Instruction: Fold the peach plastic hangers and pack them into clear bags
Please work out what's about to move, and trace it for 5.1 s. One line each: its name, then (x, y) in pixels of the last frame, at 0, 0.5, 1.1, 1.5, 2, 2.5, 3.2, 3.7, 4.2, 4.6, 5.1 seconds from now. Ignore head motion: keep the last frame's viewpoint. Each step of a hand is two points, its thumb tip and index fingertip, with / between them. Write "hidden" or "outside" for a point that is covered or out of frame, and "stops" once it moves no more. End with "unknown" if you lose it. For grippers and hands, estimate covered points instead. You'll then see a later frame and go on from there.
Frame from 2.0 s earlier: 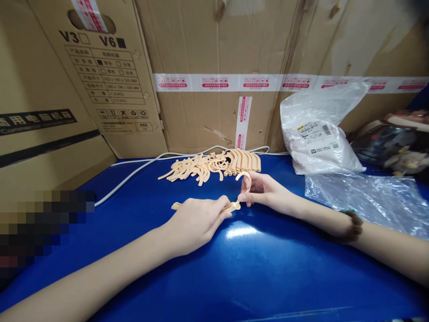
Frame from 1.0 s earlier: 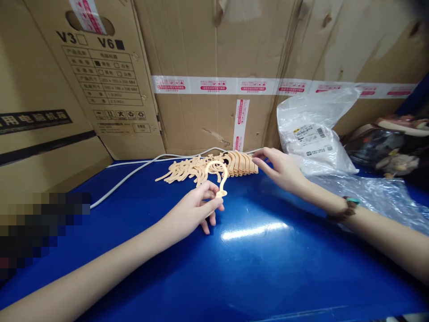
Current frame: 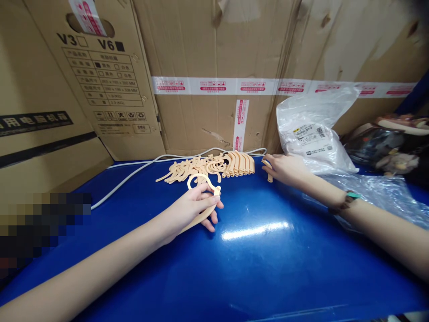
peach plastic hanger with hook: (210, 203) (211, 205) (212, 206) (212, 207) (212, 206) (214, 208) (216, 208) (216, 208) (217, 209) stops
curved peach hanger arm: (269, 174) (267, 167) (263, 172) (251, 201) (235, 206) (233, 203) (233, 205) (234, 206) (233, 208) (233, 210) (236, 210)
left hand: (224, 197)/(219, 198) (222, 197)/(226, 192) (225, 198)/(228, 195) (225, 198)/(228, 197) (224, 192)/(227, 197) (227, 194)/(231, 200) (228, 199)/(234, 200) (228, 200)/(229, 205) (230, 206)/(229, 205) (229, 206)/(230, 207) (231, 207)/(228, 209)
right hand: (264, 166)/(266, 162) (272, 167)/(271, 165) (260, 168)/(258, 166) (243, 193)/(239, 196) (235, 200)/(235, 208) (233, 202)/(242, 212) (231, 210)/(239, 211) (232, 211)/(240, 209) (231, 215)/(242, 212) (231, 216)/(240, 213) (231, 218)/(238, 213)

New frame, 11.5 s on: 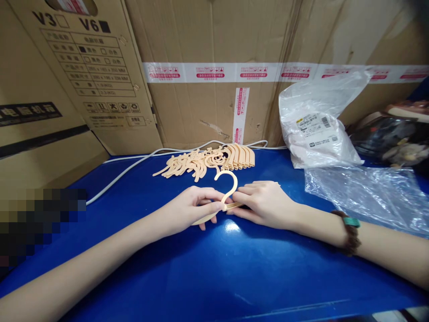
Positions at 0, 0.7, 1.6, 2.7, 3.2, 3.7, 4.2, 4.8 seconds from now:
left hand: (229, 207)/(233, 211) (228, 209)/(236, 211) (226, 202)/(232, 202) (226, 201)/(229, 203) (227, 201)/(229, 203) (225, 202)/(230, 207) (225, 202)/(231, 204) (227, 204)/(230, 209)

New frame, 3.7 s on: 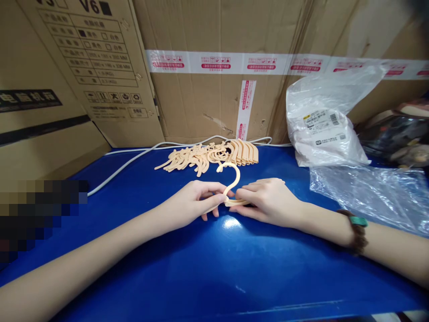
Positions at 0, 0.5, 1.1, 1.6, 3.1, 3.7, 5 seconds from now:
peach plastic hanger with hook: (224, 199) (224, 197) (224, 199) (224, 199) (224, 196) (223, 194) (235, 205)
curved peach hanger arm: (237, 203) (237, 201) (236, 203) (235, 205) (245, 195) (241, 173) (232, 181)
left hand: (230, 197)/(234, 203) (229, 197)/(235, 200) (231, 200)/(234, 205) (231, 199)/(234, 203) (225, 204)/(221, 207) (224, 202)/(225, 199) (228, 216)/(228, 215)
right hand: (234, 210)/(233, 199) (233, 207)/(241, 202) (232, 208)/(241, 202) (233, 210)/(239, 203) (232, 204)/(246, 194) (237, 198)/(234, 189) (244, 186)/(238, 190)

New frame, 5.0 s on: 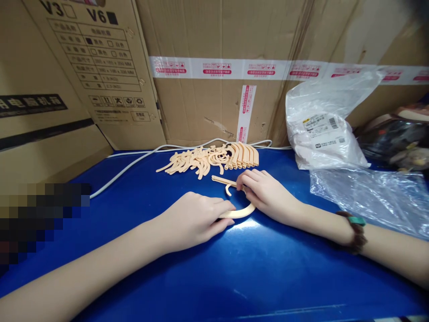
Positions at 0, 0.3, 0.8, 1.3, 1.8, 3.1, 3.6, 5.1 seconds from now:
peach plastic hanger with hook: (236, 207) (237, 207) (235, 206) (233, 207) (233, 204) (238, 195) (244, 188) (246, 186)
curved peach hanger arm: (233, 184) (231, 184) (227, 189) (227, 189) (232, 184) (239, 175) (249, 169) (248, 172)
left hand: (230, 219)/(229, 218) (230, 219)/(229, 219) (230, 218)/(228, 218) (230, 217)/(224, 220) (229, 213)/(220, 219) (230, 208)/(220, 215) (210, 183)/(209, 176) (208, 183)/(205, 174)
right hand: (245, 189)/(239, 193) (244, 183)/(239, 187) (238, 193)/(237, 193) (236, 215)/(236, 209) (236, 214)/(239, 213) (239, 209)/(235, 208) (240, 202)/(235, 200) (241, 201)/(236, 199)

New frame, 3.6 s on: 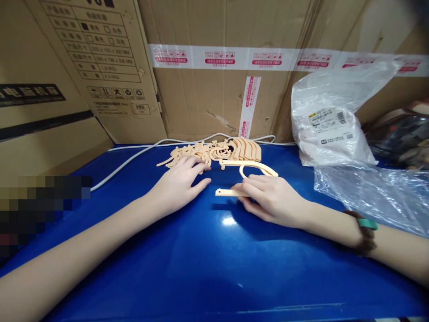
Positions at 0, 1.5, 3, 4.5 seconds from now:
small peach hanger clip piece: hidden hidden (195, 158) (220, 189)
left hand: (210, 178)/(210, 170) (209, 178)/(205, 169) (206, 165)/(204, 159) (226, 197)/(215, 186)

